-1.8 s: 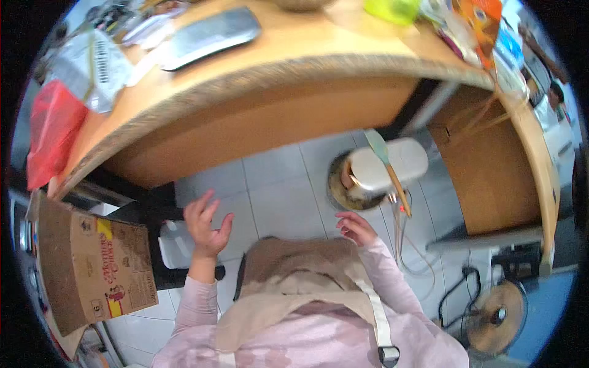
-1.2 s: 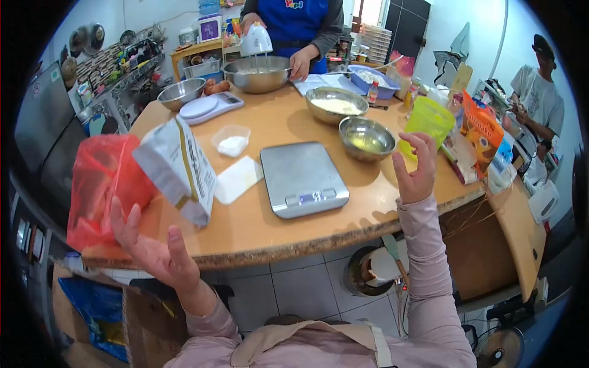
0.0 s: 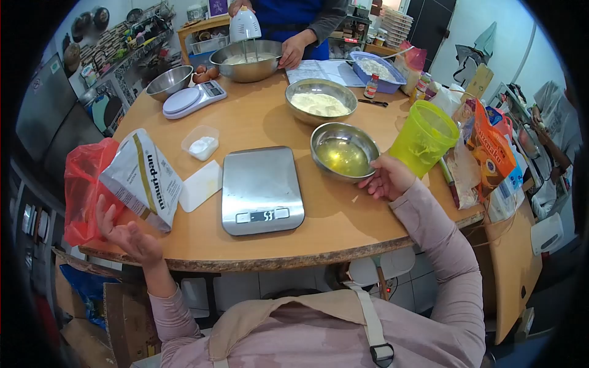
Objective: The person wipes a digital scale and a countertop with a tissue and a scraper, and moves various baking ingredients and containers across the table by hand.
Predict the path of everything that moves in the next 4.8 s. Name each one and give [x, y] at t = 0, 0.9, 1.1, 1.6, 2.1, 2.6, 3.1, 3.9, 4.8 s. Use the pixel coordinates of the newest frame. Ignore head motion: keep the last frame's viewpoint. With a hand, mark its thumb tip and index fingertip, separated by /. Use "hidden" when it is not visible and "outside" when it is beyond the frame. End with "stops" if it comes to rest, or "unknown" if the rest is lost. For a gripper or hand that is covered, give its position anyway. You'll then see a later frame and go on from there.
small steel bowl of egg whites: [344, 152] [417, 244] [472, 273] [516, 278] [517, 270] [516, 246] [516, 244] stops
lime green plastic jug: [424, 139] [424, 139] [424, 139] [424, 139] [424, 139] [424, 139] [424, 139] [427, 133] [534, 278]
left hand: [129, 223]/[111, 205] [129, 232]/[100, 210] [133, 226]/[103, 213] [128, 202]/[105, 202] [134, 197]/[110, 196] [137, 203]/[110, 198] [153, 210]/[117, 199] [149, 208]/[117, 196] [145, 201]/[119, 195]
right hand: [372, 163]/[365, 168] [451, 265]/[429, 266] [493, 287]/[477, 286] [519, 295]/[511, 290] [520, 281]/[513, 279] [521, 253]/[513, 252] [524, 220]/[529, 215] [454, 155]/[461, 144] [542, 294]/[547, 285]

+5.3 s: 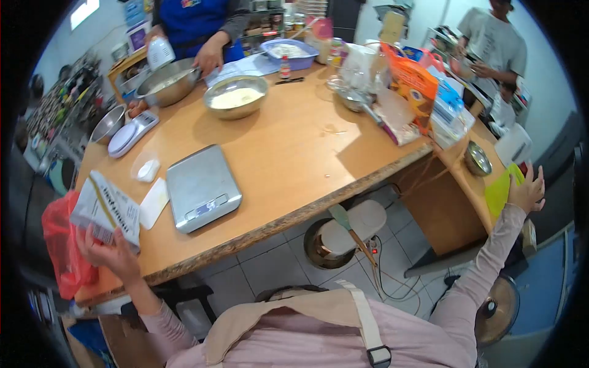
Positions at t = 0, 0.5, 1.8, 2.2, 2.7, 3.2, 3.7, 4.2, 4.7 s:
silver digital scale: [202, 188] [202, 188] [322, 145] [327, 143] stops
white tissue: hidden hidden hidden hidden [462, 66] [355, 125] [353, 116] [363, 119] [362, 119]
left hand: [117, 226]/[88, 225] [122, 231]/[89, 231] [123, 224]/[85, 227] [120, 235]/[86, 247] [318, 215]/[318, 172] [323, 216]/[326, 169] [323, 216]/[323, 170] unknown
right hand: [519, 176]/[528, 162] [200, 194]/[204, 149] [312, 162]/[303, 133] [461, 81]/[473, 80] [474, 52]/[476, 46] [349, 163]/[344, 138] [342, 149]/[345, 127] [341, 148]/[347, 134] [353, 137]/[349, 135]

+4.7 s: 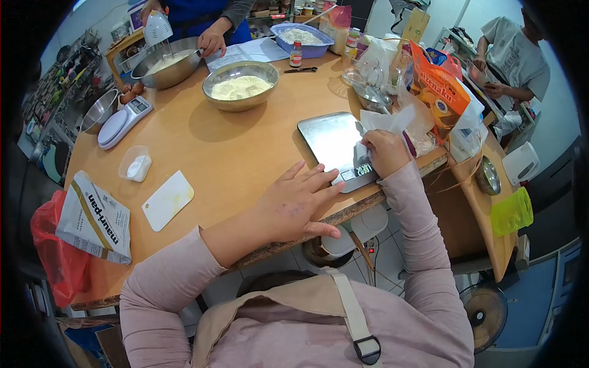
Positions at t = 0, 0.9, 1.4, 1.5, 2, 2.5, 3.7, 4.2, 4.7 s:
white tissue: [385, 127] [383, 142] [366, 116] [368, 134] [338, 139] [374, 161] [439, 202] [450, 159] [442, 150]
right hand: [372, 146]/[368, 144] [374, 156]/[376, 152] [355, 120]/[351, 120] [356, 140]/[352, 139] [333, 158]/[328, 156] [364, 177]/[361, 176] [447, 190]/[441, 202] [457, 144]/[453, 149] [443, 145]/[448, 144]

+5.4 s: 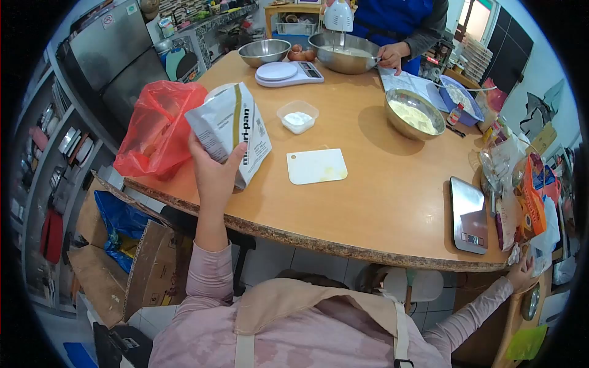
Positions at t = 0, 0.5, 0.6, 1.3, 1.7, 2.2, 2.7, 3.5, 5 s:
Mauri-pan yeast packet: [232, 132] [378, 206] [383, 212] [394, 211] [477, 153] [482, 146] [487, 148] [496, 133] [496, 133]
white lidded plastic jar: [219, 91] [219, 91] [219, 91] [245, 121] [363, 158] [350, 221] [372, 233] [455, 217] [487, 162]
left hand: [240, 143]/[205, 126] [351, 212]/[352, 201] [362, 222]/[363, 201] [242, 127]/[252, 87] [322, 180]/[367, 111] [313, 252]/[364, 187] [333, 257]/[393, 205] [423, 276]/[480, 166] [248, 129]/[242, 118]
right hand: [526, 256]/[531, 257] [399, 238]/[419, 192] [394, 228]/[399, 192] [418, 216]/[421, 198] [497, 145]/[506, 128] [499, 138]/[503, 133] [500, 146]/[510, 134] [426, 259]/[471, 169] [420, 134]/[427, 132]

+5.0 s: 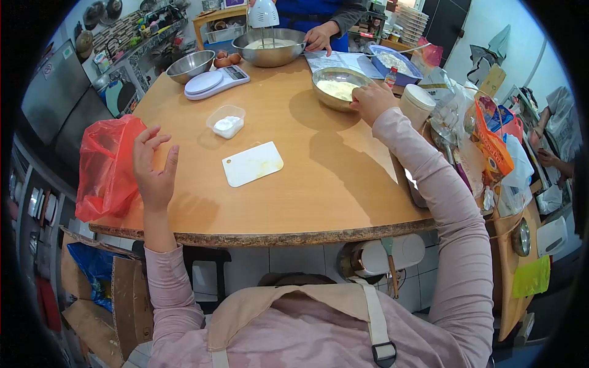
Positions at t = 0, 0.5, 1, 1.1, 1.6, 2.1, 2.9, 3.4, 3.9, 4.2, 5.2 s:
steel bowl of pale flour: [341, 89] [367, 88] [380, 92] stops
small clear tub of white powder: [225, 121] [225, 121] [225, 121] [225, 121] [232, 120] [377, 135] [447, 99] [438, 99] stops
white plastic dough scraper: [252, 164] [252, 164] [252, 164] [252, 164] [252, 164] [252, 164] [252, 164] [252, 164] [264, 170] [329, 198] [349, 192]
left hand: [175, 147]/[167, 139] [177, 147]/[169, 139] [181, 148]/[172, 137] [190, 150]/[176, 132] [243, 126]/[224, 96] [382, 147]/[377, 113] [455, 110]/[443, 78] [272, 140]/[270, 87] [248, 184]/[249, 157] [303, 202]/[306, 175] [86, 186]/[94, 175]
right hand: [352, 105]/[359, 102] [378, 101]/[382, 101] [392, 107]/[394, 102] [392, 109]/[394, 100] [445, 219]/[450, 198] [464, 256]/[472, 240] [463, 282]/[468, 272] [436, 249]/[439, 239] [383, 236]/[388, 216] [336, 204]/[341, 176] [365, 179]/[382, 155]

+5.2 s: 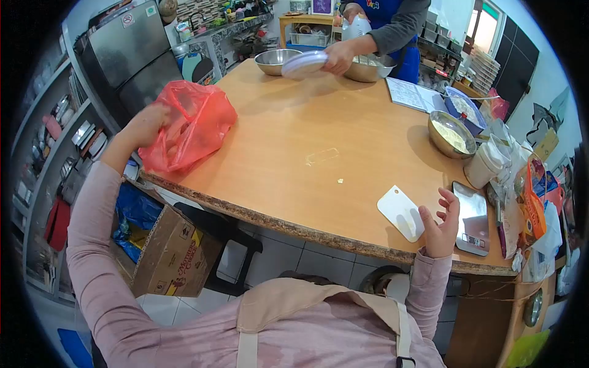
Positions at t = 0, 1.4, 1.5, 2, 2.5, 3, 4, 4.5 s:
red plastic bag of eggs: [189, 127] [273, 76] [324, 98] [494, 258] [525, 304] [477, 328] [486, 321] [525, 309]
right hand: [422, 208]/[441, 191] [445, 191]/[470, 150] [480, 177]/[507, 111] unknown

